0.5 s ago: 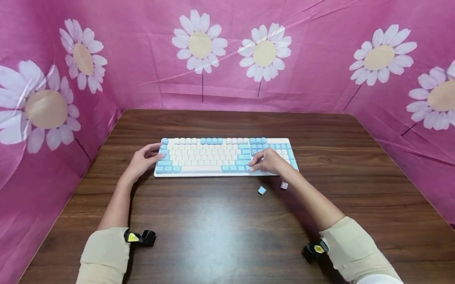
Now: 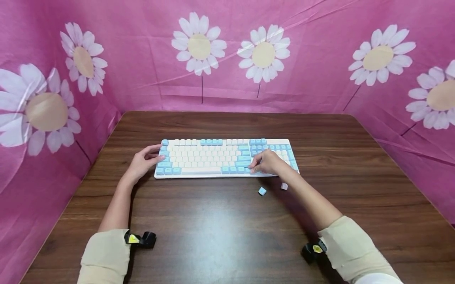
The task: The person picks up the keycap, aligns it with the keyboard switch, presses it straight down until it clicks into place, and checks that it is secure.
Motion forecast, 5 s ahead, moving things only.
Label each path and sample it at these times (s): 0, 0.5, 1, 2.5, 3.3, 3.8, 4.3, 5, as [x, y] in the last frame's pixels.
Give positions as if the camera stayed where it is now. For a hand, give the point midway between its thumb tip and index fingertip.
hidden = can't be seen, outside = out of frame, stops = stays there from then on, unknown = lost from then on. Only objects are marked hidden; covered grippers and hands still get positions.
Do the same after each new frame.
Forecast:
light blue keycap: [262, 191] [262, 191] [262, 191] [262, 191] [262, 190] [262, 187] [263, 180] [264, 172]
right hand: [255, 172] [255, 171] [256, 169] [266, 192] [266, 195] [266, 190] [268, 183] [269, 175]

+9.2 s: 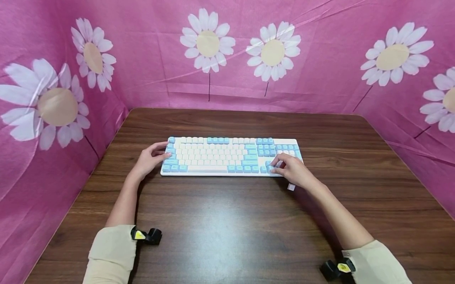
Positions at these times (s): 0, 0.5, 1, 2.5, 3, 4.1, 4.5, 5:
right hand: [277, 170] [276, 170] [277, 170] [277, 171] [277, 170] [294, 175] [298, 181] [298, 186]

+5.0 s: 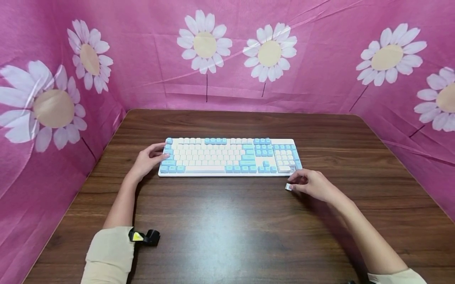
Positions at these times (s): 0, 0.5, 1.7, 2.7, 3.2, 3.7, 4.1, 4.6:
white keycap: [289, 187] [289, 186] [288, 184] [291, 175] [294, 171] stops
right hand: [295, 186] [294, 190] [293, 188] [296, 177] [299, 173] stops

